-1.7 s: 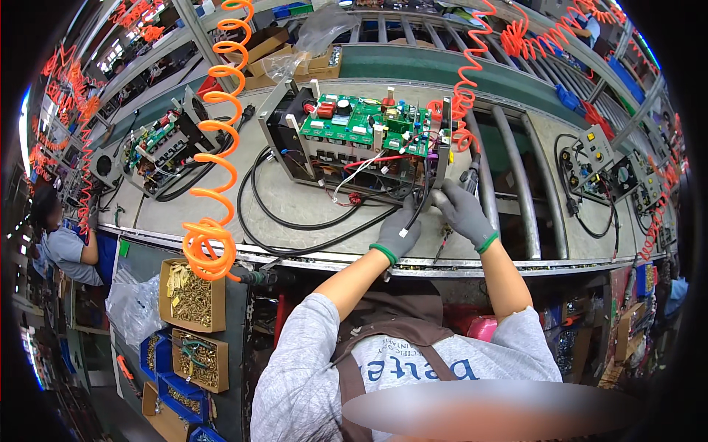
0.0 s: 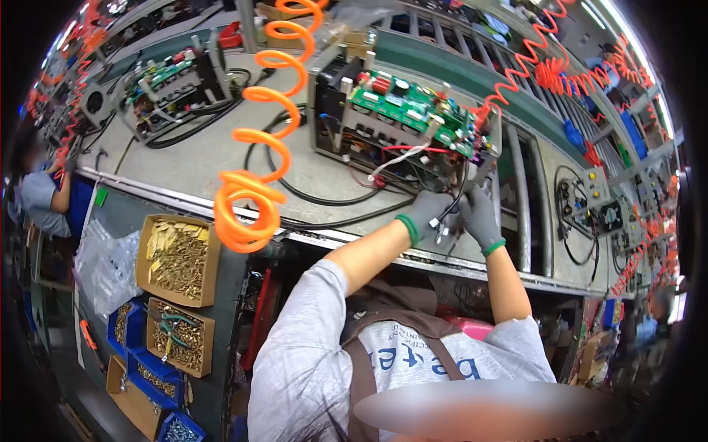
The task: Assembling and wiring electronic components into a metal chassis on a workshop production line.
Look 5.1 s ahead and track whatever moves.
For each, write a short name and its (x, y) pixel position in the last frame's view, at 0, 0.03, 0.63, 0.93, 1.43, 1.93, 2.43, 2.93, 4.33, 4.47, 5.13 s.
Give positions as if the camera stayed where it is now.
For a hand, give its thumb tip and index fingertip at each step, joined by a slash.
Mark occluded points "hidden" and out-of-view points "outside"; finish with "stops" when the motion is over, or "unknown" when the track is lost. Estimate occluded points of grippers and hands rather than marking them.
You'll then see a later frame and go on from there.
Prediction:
metal chassis with green circuit board: (400, 130) (403, 128) (404, 127) (397, 118) (380, 103) stops
pneumatic screwdriver with yellow band: (475, 209) (475, 209) (475, 209) (475, 209) (475, 209) (468, 194) (479, 187) (477, 149) (485, 151) (491, 149) (549, 209)
silver wrench: (457, 236) (456, 233) (395, 222) (359, 192) (350, 185) (262, 283) hidden hidden hidden hidden hidden
open chassis with fan and control panel: (589, 207) (589, 207) (589, 207) (589, 207) (589, 207) (589, 207) (589, 207) (589, 207) (581, 199) (578, 194) (556, 194)
gray conveyor pallet: (579, 238) (579, 238) (579, 238) (579, 238) (579, 238) (579, 238) (579, 238) (579, 238) (554, 217) (546, 217) (522, 224)
left hand: (452, 198)/(454, 202) (451, 195)/(454, 198) (396, 231)/(400, 222) (363, 178)/(362, 171) (355, 165)/(357, 161) (272, 300)/(259, 291) (219, 281)/(224, 271) (233, 273)/(227, 263) (456, 173)/(438, 172) (460, 176)/(446, 174) (498, 240)/(490, 229)
right hand: (458, 195)/(461, 190) (459, 194)/(461, 189) (463, 179)/(464, 177) (456, 171)/(457, 163) (446, 156)/(447, 145) (450, 205)/(474, 180) (449, 196)/(473, 182) (447, 169)/(453, 152) (531, 247)/(534, 261) (522, 245)/(523, 260) (494, 256)/(491, 239)

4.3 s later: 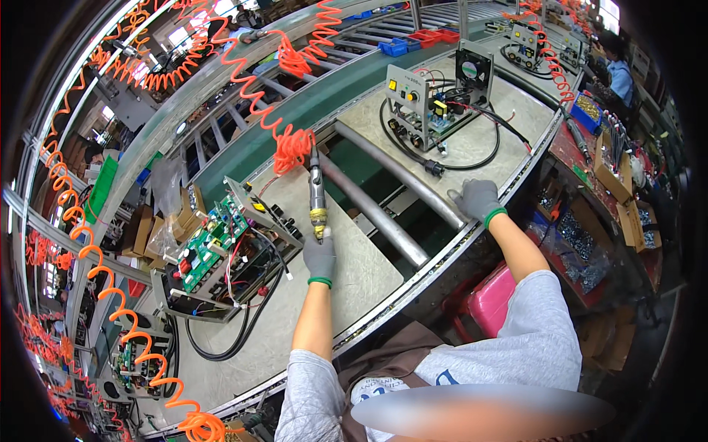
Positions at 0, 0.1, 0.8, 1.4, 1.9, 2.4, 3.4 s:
pneumatic screwdriver with yellow band: (316, 197) (314, 195) (370, 212) (394, 213) (310, 191) (271, 181) (268, 183)
open chassis with fan and control panel: (438, 102) (427, 107) (408, 138) (408, 138) (408, 138) (408, 138) (390, 153)
gray conveyor pallet: (448, 135) (442, 143) (428, 179) (417, 168) stops
left hand: (328, 228)/(321, 239) (329, 230)/(323, 237) (383, 264)/(373, 260) (390, 263)/(386, 255) (320, 170)/(309, 171) (293, 188)/(286, 189) (473, 193)/(470, 189)
right hand: (450, 192)/(470, 194) (438, 205)/(458, 208) (401, 273)/(393, 253) (416, 285)/(413, 260) (425, 227)/(427, 212) (428, 232)/(430, 212) (431, 97)/(419, 113)

